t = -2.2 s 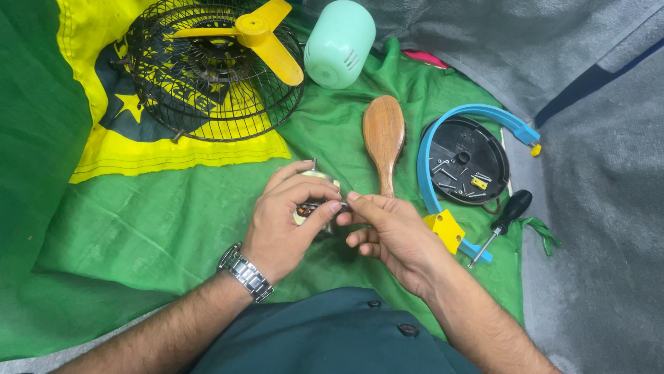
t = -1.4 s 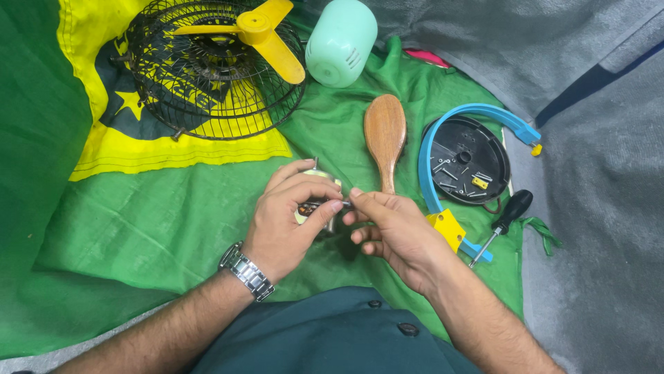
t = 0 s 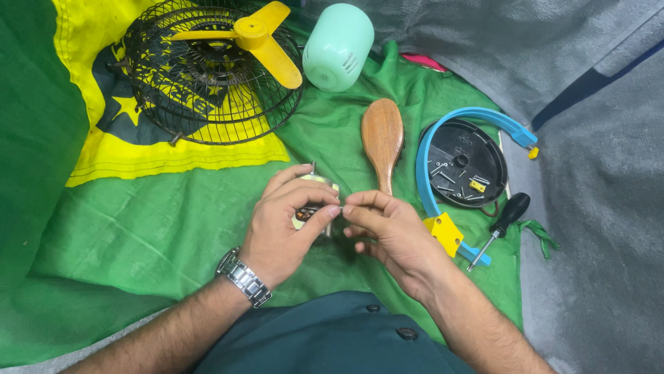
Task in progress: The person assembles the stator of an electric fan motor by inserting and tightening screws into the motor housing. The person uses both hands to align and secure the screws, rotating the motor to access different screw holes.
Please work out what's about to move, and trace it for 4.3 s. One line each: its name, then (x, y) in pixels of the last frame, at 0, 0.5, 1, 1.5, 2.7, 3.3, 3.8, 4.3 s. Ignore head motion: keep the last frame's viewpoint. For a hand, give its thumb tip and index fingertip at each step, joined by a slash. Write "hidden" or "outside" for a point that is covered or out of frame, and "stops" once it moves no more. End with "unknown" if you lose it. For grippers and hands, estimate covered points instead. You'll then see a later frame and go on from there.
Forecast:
right hand: (349, 211)/(347, 206) (356, 212)/(350, 210) (361, 199)/(347, 207) (353, 201)/(346, 210) (352, 201)/(344, 207) (349, 213)/(344, 203) (349, 209)/(342, 201) (348, 207)/(342, 202)

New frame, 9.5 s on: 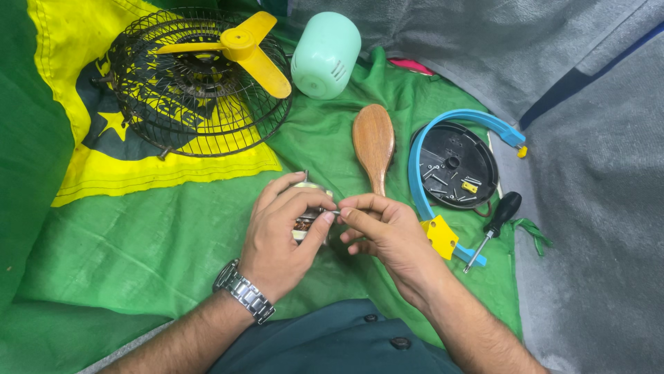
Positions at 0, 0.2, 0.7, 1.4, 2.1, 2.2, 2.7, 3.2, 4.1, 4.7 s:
long silver screw: (335, 212) (338, 213) hidden hidden hidden (338, 212) (338, 213) (346, 217) (358, 223) (359, 220)
left hand: (328, 216)/(326, 208) (331, 212)/(325, 209) (331, 211)/(326, 209) (332, 213)/(325, 205) (333, 214)/(327, 208) (332, 214)/(326, 208) (328, 207)/(321, 207) (333, 213)/(323, 212) (334, 217)/(324, 190) (333, 253)/(311, 177)
right hand: (347, 212)/(340, 211) (344, 213)/(339, 212) (345, 214)/(338, 213) (344, 213)/(338, 212) (345, 213)/(340, 211) (345, 212)/(340, 211) (368, 208)/(350, 201) (337, 219)/(330, 225) (363, 212)/(352, 208) (368, 210)/(357, 205)

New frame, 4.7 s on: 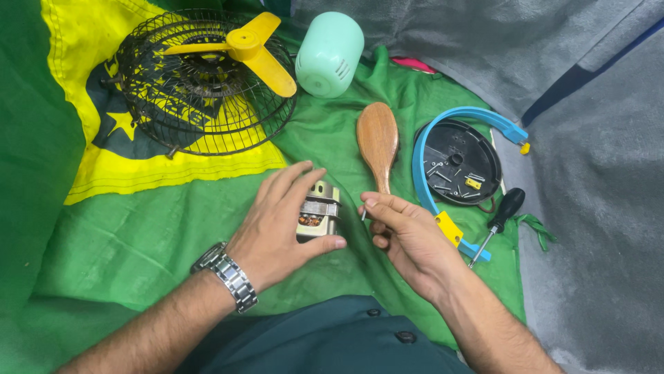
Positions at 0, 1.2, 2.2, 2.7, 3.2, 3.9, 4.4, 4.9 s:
metal fan motor: (316, 211) (302, 220) (313, 212) (322, 218) (337, 226) (338, 226) (339, 222) (339, 219)
long silver screw: (364, 213) (337, 209) (344, 211) (342, 191) (341, 204) (342, 213) stops
left hand: (339, 245)/(317, 170) (295, 252)/(296, 184) (329, 261)/(296, 151) (327, 265)/(308, 171) (334, 269)/(331, 184) (341, 268)/(334, 182) (344, 265)/(334, 177) (347, 258)/(330, 177)
right hand: (374, 203)/(363, 199) (348, 203)/(346, 196) (350, 202)/(352, 201) (358, 182)/(355, 183) (350, 198)/(348, 197) (347, 203)/(354, 199) (347, 199)/(353, 196) (351, 198)/(349, 199)

